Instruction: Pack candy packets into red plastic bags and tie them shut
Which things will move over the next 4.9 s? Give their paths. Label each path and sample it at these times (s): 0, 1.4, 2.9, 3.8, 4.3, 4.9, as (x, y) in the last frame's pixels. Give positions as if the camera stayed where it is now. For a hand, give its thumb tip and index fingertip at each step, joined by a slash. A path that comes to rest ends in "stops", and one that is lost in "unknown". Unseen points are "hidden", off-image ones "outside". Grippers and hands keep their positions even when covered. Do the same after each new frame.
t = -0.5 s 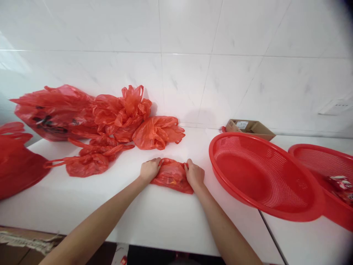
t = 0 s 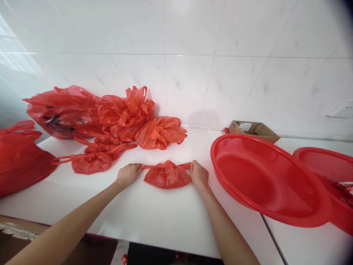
small filled red plastic bag: (167, 176) (132, 176) outside outside hidden hidden
small filled red plastic bag: (92, 163) (92, 163) (92, 163) outside outside outside
left hand: (144, 164)/(143, 169) (130, 176)/(134, 176) outside outside unknown
right hand: (192, 164)/(192, 168) (191, 165)/(195, 172) (53, 264)/(51, 233) outside/(45, 245) outside/(47, 244) (55, 264)/(47, 243)

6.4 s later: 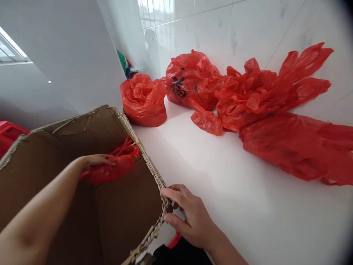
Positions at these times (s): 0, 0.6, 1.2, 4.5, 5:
small filled red plastic bag: (109, 169) (126, 157) hidden (126, 152) (126, 152)
left hand: (119, 162)/(119, 163) (124, 143)/(121, 141) (205, 119)/(214, 113) unknown

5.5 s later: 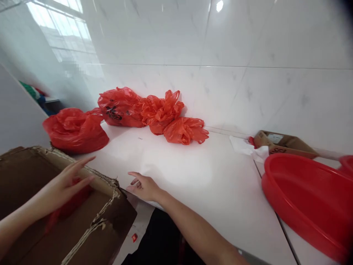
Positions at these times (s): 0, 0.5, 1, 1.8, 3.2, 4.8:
bundle of empty red plastic bags: (185, 131) (185, 131) (185, 131) (202, 139) (185, 136) (185, 136)
red plastic bag with handles: hidden hidden hidden (217, 147) (264, 142) hidden
left hand: (91, 169)/(87, 155) (138, 183)/(147, 161) (174, 142)/(176, 126) (183, 142)/(184, 131) (202, 148)/(195, 136) unknown
right hand: (122, 192)/(124, 172) (179, 179)/(174, 179) (192, 160)/(191, 160) (233, 139)/(229, 138) (328, 130)/(338, 130) (198, 184)/(193, 173)

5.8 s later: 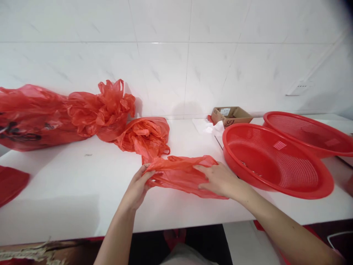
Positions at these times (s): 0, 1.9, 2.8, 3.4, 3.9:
red plastic bag with handles: (185, 175) (190, 198) (187, 183) stops
red candy packets: hidden (239, 161) (193, 175) stops
left hand: (155, 171)/(155, 167) (175, 193)/(176, 187) (177, 186)/(179, 180) (165, 188)/(167, 179) (162, 191)/(162, 181)
right hand: (200, 185)/(195, 168) (238, 166)/(232, 161) (200, 175)/(191, 168) (238, 162)/(230, 149) (237, 161)/(238, 160)

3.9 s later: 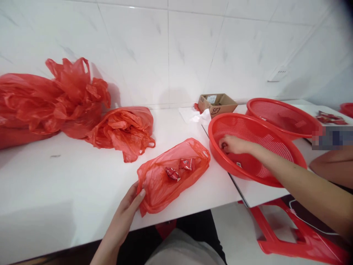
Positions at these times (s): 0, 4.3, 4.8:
red candy packets: (224, 146) (172, 169) (172, 169)
left hand: (144, 189)/(146, 178) (144, 193)/(146, 190) (145, 192)/(146, 189)

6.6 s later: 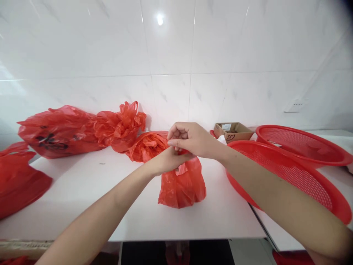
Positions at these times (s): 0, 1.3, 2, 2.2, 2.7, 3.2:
red plastic bag with handles: (182, 184) (177, 193) (181, 186) (185, 183) (185, 182) (182, 184)
left hand: (195, 154)/(194, 156) (170, 166)/(171, 173) (170, 167)/(171, 172) (170, 169)/(171, 171) (172, 170)/(172, 172) (164, 177)/(165, 178)
right hand: (173, 140)/(172, 140) (188, 163)/(188, 169) (189, 167)/(188, 170) (196, 165)/(195, 168) (196, 166)/(196, 169) (201, 170)/(198, 170)

